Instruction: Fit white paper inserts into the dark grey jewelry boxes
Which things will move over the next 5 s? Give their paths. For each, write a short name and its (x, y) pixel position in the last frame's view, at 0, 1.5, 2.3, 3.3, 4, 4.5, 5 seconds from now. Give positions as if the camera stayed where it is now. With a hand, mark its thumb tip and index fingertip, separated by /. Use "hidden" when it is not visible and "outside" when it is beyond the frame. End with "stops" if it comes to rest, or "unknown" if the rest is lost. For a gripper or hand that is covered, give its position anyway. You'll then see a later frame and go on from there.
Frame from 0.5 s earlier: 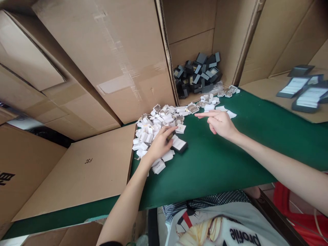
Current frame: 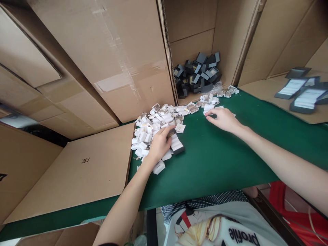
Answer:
dark grey jewelry box: (176, 143) (177, 146) (177, 145) (176, 144) (187, 147) stops
flat white paper insert: (211, 114) (183, 132) (186, 136) (191, 135) (183, 139) stops
left hand: (169, 138)/(176, 127) (174, 140)/(176, 136) (173, 138)/(176, 127) (167, 138)/(172, 129) (178, 140)/(181, 134) stops
right hand: (208, 117)/(206, 117) (188, 133)/(184, 134) (190, 140)/(186, 139) (194, 135)/(188, 137) (188, 140)/(183, 142) stops

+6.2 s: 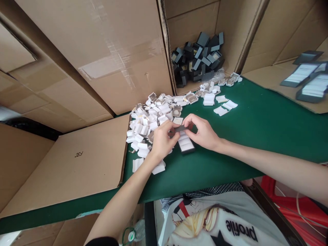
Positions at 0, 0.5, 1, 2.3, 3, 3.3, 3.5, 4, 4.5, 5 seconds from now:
dark grey jewelry box: (184, 140) (180, 136) (178, 137) (176, 132) (272, 97) outside outside (327, 88) (299, 91) (299, 86)
left hand: (176, 133)/(180, 129) (175, 130)/(176, 122) (176, 133)/(180, 127) (169, 133)/(174, 119) (177, 133)/(184, 120) (178, 134)/(185, 123) (179, 135)/(186, 126) (181, 137)/(186, 134) (182, 139)/(186, 138) (183, 141)/(188, 139)
right hand: (187, 130)/(186, 129) (183, 133)/(181, 120) (182, 134)/(182, 129) (182, 146)/(175, 119) (259, 110)/(290, 80) (299, 106)/outside (299, 103)/outside (289, 97)/outside (297, 95)/(302, 86) (231, 89)/(229, 85)

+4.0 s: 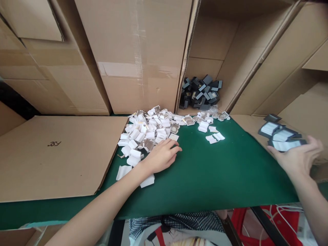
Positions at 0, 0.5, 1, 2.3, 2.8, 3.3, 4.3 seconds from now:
dark grey jewelry box: (287, 144) (270, 141) (270, 137) stops
dark grey jewelry box: hidden hidden hidden hidden (195, 108) (227, 107) (233, 129)
dark grey jewelry box: hidden hidden hidden hidden (194, 98) (229, 92) (244, 112)
left hand: (176, 154)/(181, 152) (176, 155)/(179, 155) (177, 158)/(181, 157) (179, 163)/(183, 161) (179, 162)/(184, 161) (195, 145)/(197, 144) (196, 129)/(201, 129)
right hand: (263, 144)/(308, 134) (268, 144)/(271, 138) (224, 124)/(222, 121) (188, 110)/(185, 109) (196, 104)/(199, 102) (229, 102)/(233, 98) (233, 119)/(236, 112)

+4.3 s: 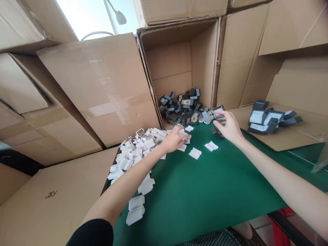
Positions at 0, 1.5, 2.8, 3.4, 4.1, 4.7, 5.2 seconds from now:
dark grey jewelry box: (217, 131) (166, 171) (166, 170) (166, 170) (166, 170) (169, 165) (169, 165)
dark grey jewelry box: (217, 114) (220, 135) stops
folded white paper insert: hidden (187, 154) (175, 158) (168, 166) (173, 158) (190, 144) (190, 144)
flat white paper insert: (195, 153) (195, 153) (195, 153) (195, 153) (195, 153) (195, 153) (187, 154)
left hand: (183, 141)/(188, 140) (172, 175)/(170, 153) (169, 171)/(170, 156) (166, 167)/(168, 160) (168, 165)/(167, 155) (162, 163)/(167, 158) (164, 162)/(167, 161)
right hand: (214, 121)/(215, 114) (188, 155)/(185, 156) (177, 158)/(177, 155) (172, 160)/(171, 158) (175, 161)/(174, 154) (198, 140)/(200, 140) (188, 152)/(187, 146)

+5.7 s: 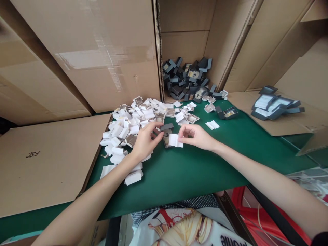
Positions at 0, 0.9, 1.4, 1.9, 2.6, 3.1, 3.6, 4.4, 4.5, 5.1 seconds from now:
flat white paper insert: (176, 140) (168, 135) (168, 134) (168, 135) stops
left hand: (162, 133)/(164, 125) (163, 132)/(164, 126) (163, 133)/(164, 126) (163, 133)/(164, 126) (163, 134)/(164, 126) (167, 139)/(167, 127) stops
right hand: (177, 141)/(180, 138) (181, 137)/(170, 140) (180, 139)/(171, 141) (179, 139)/(173, 142) (179, 140)/(170, 141) (179, 139)/(169, 141) (177, 139)/(166, 137) (180, 139)/(171, 142) stops

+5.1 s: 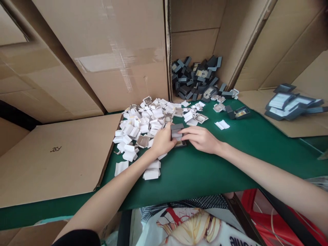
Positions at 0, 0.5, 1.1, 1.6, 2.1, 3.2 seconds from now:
folded white paper insert: (201, 118) (201, 118) (201, 118) (201, 114) (190, 128) (188, 130)
left hand: (174, 138)/(176, 128) (173, 139)/(174, 127) (173, 139)/(174, 125) (179, 135)/(174, 118) (183, 138)/(186, 121) (180, 133)/(183, 126)
right hand: (191, 137)/(182, 141) (219, 107)/(231, 96) (201, 123)/(199, 117) (205, 114)/(205, 111) (194, 121)/(188, 123) (197, 134)/(190, 121)

